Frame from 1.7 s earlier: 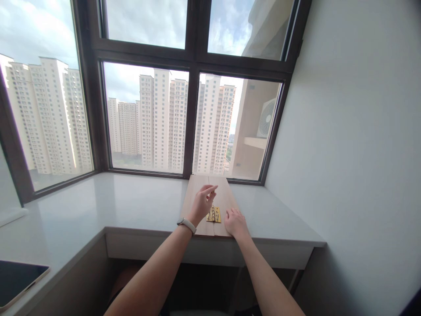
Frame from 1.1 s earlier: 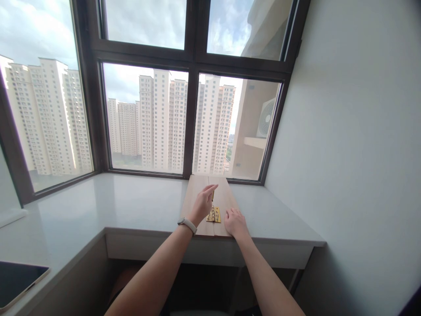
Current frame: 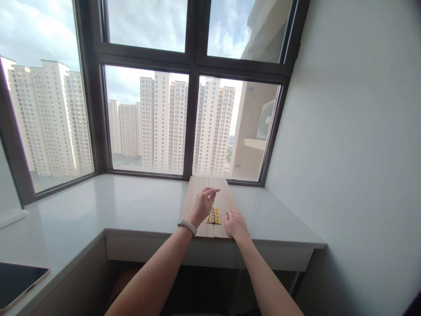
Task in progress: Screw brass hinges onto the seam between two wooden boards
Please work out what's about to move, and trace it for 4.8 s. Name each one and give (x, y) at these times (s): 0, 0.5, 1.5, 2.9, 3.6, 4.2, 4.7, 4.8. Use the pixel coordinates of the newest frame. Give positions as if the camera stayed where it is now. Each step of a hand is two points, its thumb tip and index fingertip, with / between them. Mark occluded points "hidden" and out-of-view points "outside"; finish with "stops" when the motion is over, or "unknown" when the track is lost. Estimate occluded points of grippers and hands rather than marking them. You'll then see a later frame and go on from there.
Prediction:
yellow and black screwdriver: (212, 203) (212, 203) (213, 202) (213, 201) (213, 202) (213, 200) (201, 194) (200, 196)
left hand: (216, 194)/(221, 189) (216, 194)/(220, 189) (216, 195)/(221, 188) (217, 194)/(222, 189) (218, 195)/(222, 189) (215, 195)/(220, 189) (202, 187)/(204, 183) (200, 188)/(201, 185)
right hand: (227, 215)/(226, 213) (227, 215)/(226, 213) (227, 215)/(226, 213) (227, 215)/(226, 212) (227, 215)/(226, 213) (227, 216)/(226, 213) (214, 211)/(215, 211) (209, 213)/(210, 214)

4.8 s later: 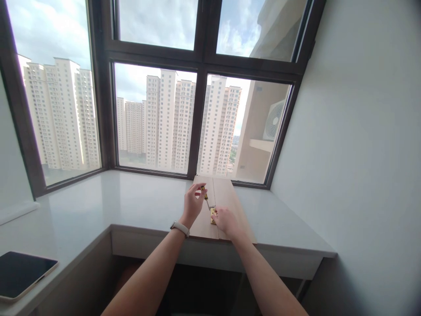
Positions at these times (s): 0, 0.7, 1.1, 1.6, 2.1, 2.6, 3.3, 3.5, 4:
yellow and black screwdriver: (206, 197) (196, 199) (202, 195) (227, 197) (229, 201) stops
left hand: (206, 189)/(207, 185) (195, 193)/(196, 189) (204, 190)/(203, 186) (203, 203)/(203, 199) (202, 215)/(201, 211) stops
right hand: (214, 215)/(215, 215) (214, 202)/(213, 203) (205, 194)/(204, 188) (224, 193)/(227, 186) (226, 197)/(229, 191) (223, 199)/(225, 193) (222, 199)/(224, 193) (222, 199)/(225, 193) (224, 193)/(227, 194)

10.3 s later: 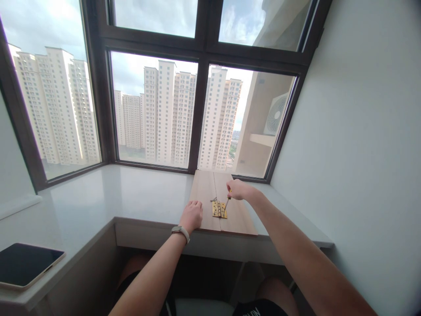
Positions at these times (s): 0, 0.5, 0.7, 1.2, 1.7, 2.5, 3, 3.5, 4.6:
right hand: (229, 197)/(229, 193) (230, 197)/(229, 193) (224, 194)/(229, 191) (231, 198)/(230, 193) (229, 195)/(229, 192) (226, 193)/(231, 191) (227, 196)/(229, 192) (230, 198)/(229, 193) (242, 204)/(236, 200)

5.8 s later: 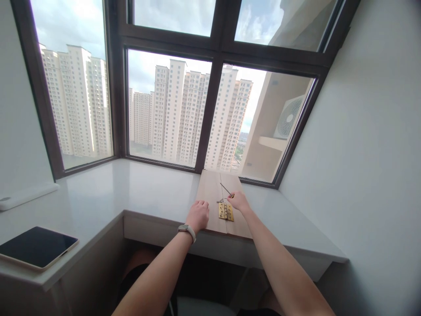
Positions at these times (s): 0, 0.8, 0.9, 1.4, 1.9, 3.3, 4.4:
right hand: (230, 199)/(229, 201) (231, 193)/(231, 190) (232, 193)/(232, 189) (232, 190)/(236, 189) (230, 192)/(236, 192) (231, 192)/(232, 187) (232, 192)/(233, 187)

